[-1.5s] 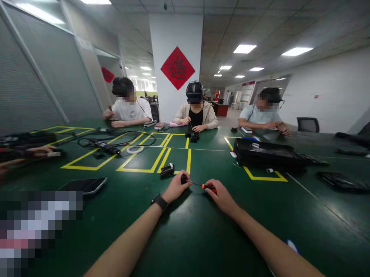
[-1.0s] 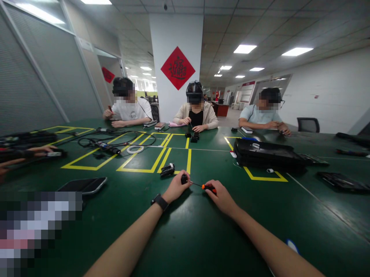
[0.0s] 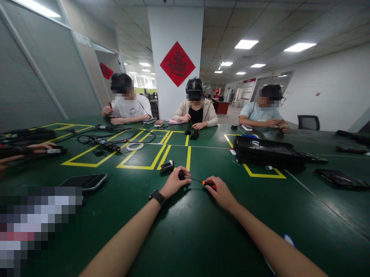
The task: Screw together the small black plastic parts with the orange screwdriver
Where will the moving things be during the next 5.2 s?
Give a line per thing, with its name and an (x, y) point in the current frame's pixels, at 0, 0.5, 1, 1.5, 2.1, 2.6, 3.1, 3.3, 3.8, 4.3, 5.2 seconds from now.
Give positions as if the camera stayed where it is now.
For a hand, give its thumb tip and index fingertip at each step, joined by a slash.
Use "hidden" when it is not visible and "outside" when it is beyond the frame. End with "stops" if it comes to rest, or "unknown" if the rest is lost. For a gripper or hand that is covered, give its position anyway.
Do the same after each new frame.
orange and black screwdriver: (206, 183) (207, 184) (209, 184) (210, 186) (211, 190) stops
black plastic part with white label: (182, 175) (181, 177) (188, 183) (193, 180) (199, 180) (219, 176) (219, 179) (219, 178) (301, 185) (302, 185) (306, 186)
left hand: (191, 181)/(189, 174) (189, 179)/(188, 178) (194, 188)/(193, 185) (198, 174)/(200, 169) (202, 183)/(204, 178) (189, 181)/(185, 177) (187, 188)/(188, 183) (189, 189)/(188, 182) (189, 184)/(186, 184) (189, 183)/(184, 185) (203, 182)/(203, 172)
right hand: (208, 186)/(206, 183) (209, 188)/(208, 186) (212, 188)/(212, 186) (197, 194)/(197, 178) (202, 190)/(199, 172) (219, 178)/(219, 173) (217, 183)/(218, 172) (217, 181)/(217, 172) (292, 183)/(300, 180) unknown

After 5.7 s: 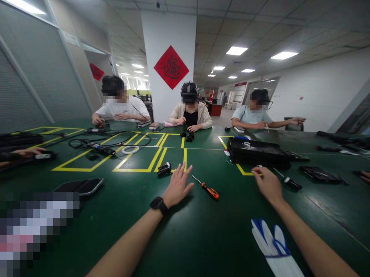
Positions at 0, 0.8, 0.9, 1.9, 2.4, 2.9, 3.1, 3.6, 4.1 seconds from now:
right hand: (255, 175)/(253, 174) (300, 185)/(299, 184) (299, 185)/(299, 184) (293, 180)/(296, 183) (289, 180)/(292, 182) (287, 178)/(290, 180) (288, 180)/(289, 181) stops

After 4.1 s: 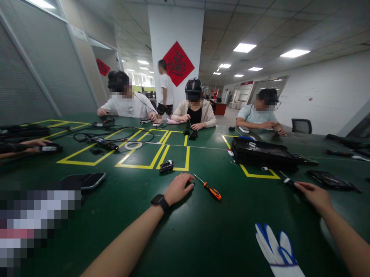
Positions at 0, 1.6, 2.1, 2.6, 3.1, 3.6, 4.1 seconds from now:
orange and black screwdriver: (210, 189) (210, 189) (210, 189) (210, 189) (206, 185) (207, 180) (210, 183)
small black plastic part: (166, 168) (166, 168) (166, 168) (169, 166) (175, 171) (194, 181) (196, 182)
left hand: (193, 184)/(196, 180) (192, 185)/(195, 181) (193, 185)/(194, 181) (175, 170)/(174, 166) (177, 175)/(173, 170) (196, 187)/(195, 177) (197, 178)/(201, 175)
right hand: (297, 185)/(298, 185) (291, 180)/(295, 183) (291, 182)/(293, 184) unknown

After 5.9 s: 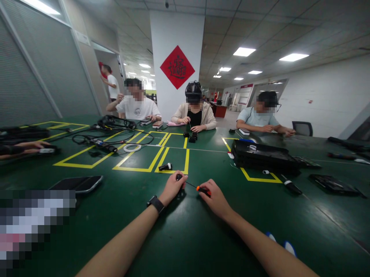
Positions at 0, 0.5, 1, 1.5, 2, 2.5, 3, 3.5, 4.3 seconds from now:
left hand: (187, 176)/(185, 179) (188, 177)/(186, 180) (184, 172)/(187, 179) stops

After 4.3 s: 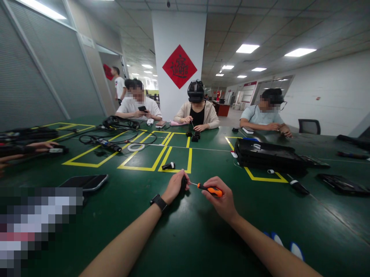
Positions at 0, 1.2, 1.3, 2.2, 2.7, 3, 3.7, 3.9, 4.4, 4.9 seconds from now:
left hand: (184, 170)/(189, 179) (186, 171)/(191, 179) (186, 171)/(191, 179) (190, 176)/(189, 177) (191, 176)/(190, 177) (185, 171)/(186, 171) (191, 175)/(191, 175) stops

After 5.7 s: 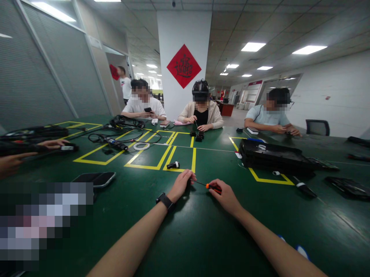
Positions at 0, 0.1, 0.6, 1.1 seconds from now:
left hand: (191, 171)/(195, 177) (192, 172)/(195, 177) (196, 178)/(195, 178) (196, 178)/(195, 178)

